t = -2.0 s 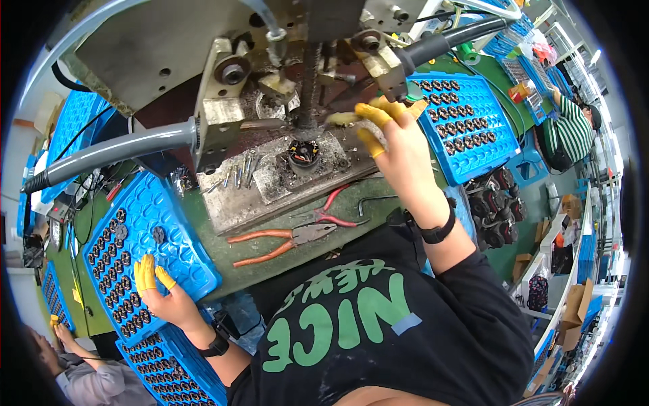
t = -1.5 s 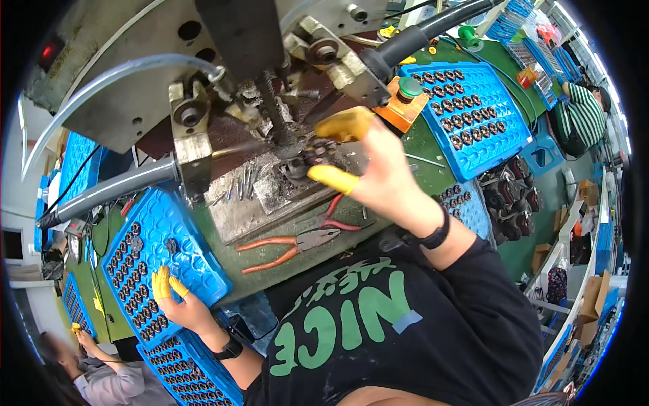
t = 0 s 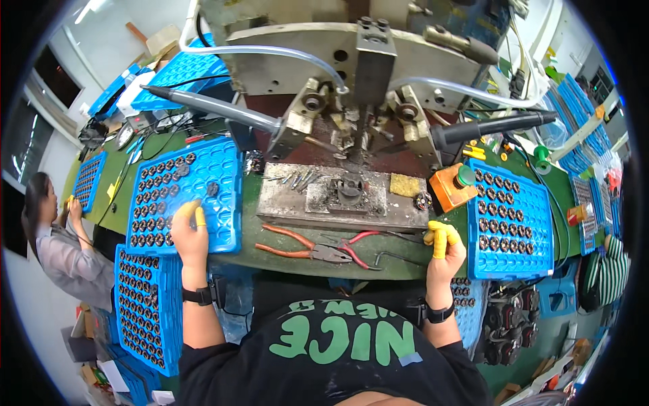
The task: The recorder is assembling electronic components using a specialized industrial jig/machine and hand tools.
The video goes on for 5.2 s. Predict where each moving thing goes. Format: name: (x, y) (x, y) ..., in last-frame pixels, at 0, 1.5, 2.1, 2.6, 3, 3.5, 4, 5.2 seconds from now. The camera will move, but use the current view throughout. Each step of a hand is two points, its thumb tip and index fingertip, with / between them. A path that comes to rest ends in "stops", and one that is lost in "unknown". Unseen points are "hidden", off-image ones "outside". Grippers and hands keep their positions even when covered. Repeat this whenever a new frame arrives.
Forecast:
black hex key: (392, 256) (392, 256) (388, 257) (388, 240) (384, 243) (372, 239) (376, 239) (370, 232)
left hand: (199, 212)/(197, 202) (288, 144)/(299, 54) (284, 182)/(244, 124) (259, 203)/(251, 175) (259, 192)/(262, 178) (280, 204)/(285, 192) (276, 202)/(283, 191) (284, 206)/(290, 192)
right hand: (437, 230)/(430, 225) (435, 230)/(431, 227) (405, 266)/(409, 255) (408, 256)/(415, 249) (406, 257)/(412, 250) (389, 251)/(391, 244) (384, 253)/(387, 245) (392, 250)/(393, 244)

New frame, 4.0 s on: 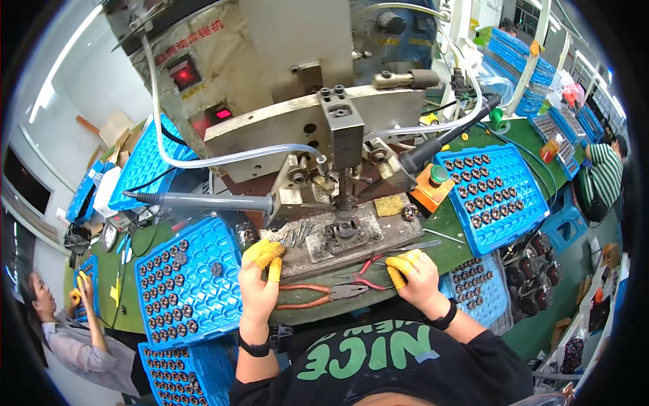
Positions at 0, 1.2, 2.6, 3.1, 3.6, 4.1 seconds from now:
black hex key: (381, 263) (387, 254) (363, 260) (370, 235) (379, 254) (386, 267)
right hand: (391, 270)/(392, 262) (397, 264)/(396, 259) (379, 277)/(378, 264) (381, 256)/(381, 235) (409, 262)/(410, 244) (396, 275)/(395, 264)

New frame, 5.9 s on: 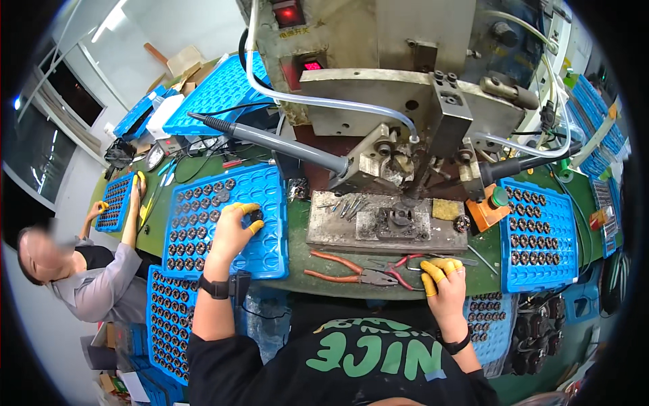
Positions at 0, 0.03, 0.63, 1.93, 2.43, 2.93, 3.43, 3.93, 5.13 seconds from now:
round black coil component: (256, 215) (255, 215) (260, 230) (264, 232) (273, 229) (277, 237) stops
black hex key: (414, 268) (413, 267) (447, 239) (430, 260) (430, 258) (434, 258) (439, 262) (449, 247) (423, 261)
left hand: (260, 227)/(256, 209) (260, 227)/(256, 209) (273, 241)/(264, 224) (276, 240)/(266, 223) (286, 239)/(274, 219) (294, 250)/(282, 228) (297, 261)/(285, 236) stops
right hand: (425, 278)/(426, 266) (424, 278)/(426, 266) (447, 260)/(453, 250) (431, 274)/(436, 264) (431, 270)/(435, 263) (437, 266)/(440, 261) (438, 271)/(442, 262) (453, 261)/(460, 252) (427, 268)/(429, 263)

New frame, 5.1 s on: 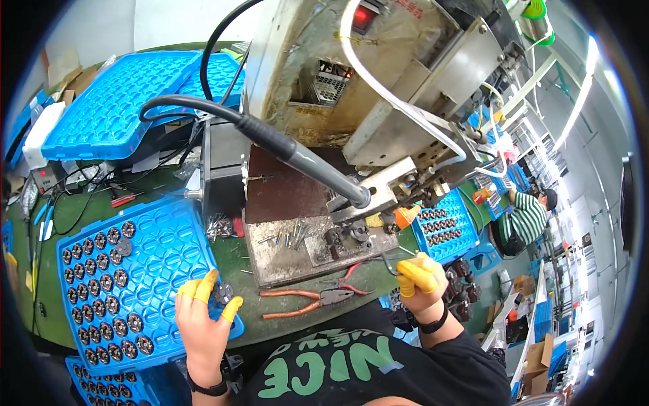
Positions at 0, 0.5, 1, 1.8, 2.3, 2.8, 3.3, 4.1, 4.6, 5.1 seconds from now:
round black coil component: (221, 294) (218, 288) hidden hidden (190, 283) (230, 272) (312, 241) (316, 240) (325, 229) (342, 227)
black hex key: (388, 266) (360, 269) (360, 274) (355, 276) (356, 275) (353, 275) (355, 282) stops
left hand: (238, 305)/(215, 280) (220, 293)/(205, 277) (383, 231)/(386, 230) (217, 286)/(194, 268) (203, 286)/(189, 269) (246, 281)/(228, 258) (326, 257)/(300, 227) (347, 250)/(321, 223) (343, 241)/(316, 206) (337, 247)/(352, 230)
right hand: (391, 271)/(398, 265) (367, 277)/(369, 269) (367, 281)/(369, 273) (365, 284)/(368, 276) (364, 284)/(367, 274) (365, 284)/(365, 274) (370, 292)/(366, 281) stops

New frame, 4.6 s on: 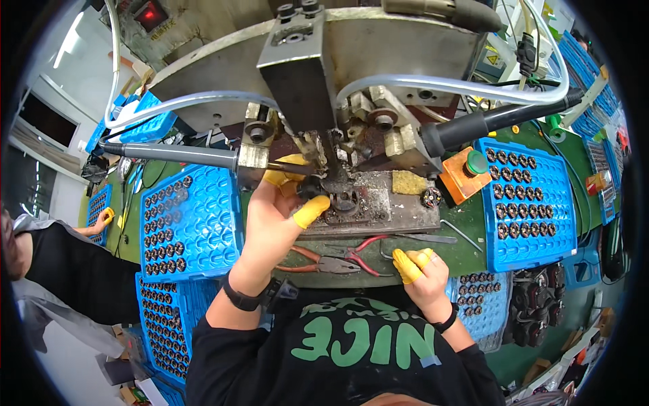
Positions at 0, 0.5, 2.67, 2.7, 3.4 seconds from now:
round black coil component: (310, 189) (334, 188) (350, 203) (348, 204) (338, 203)
left hand: (331, 205)/(306, 163) (331, 210)/(338, 194) (353, 215)/(340, 186) (354, 215)/(341, 186) (355, 218)/(343, 179)
right hand: (401, 267)/(397, 255) (402, 268)/(397, 256) (379, 205)/(377, 189) (376, 202)/(374, 187) (407, 270)/(404, 259)

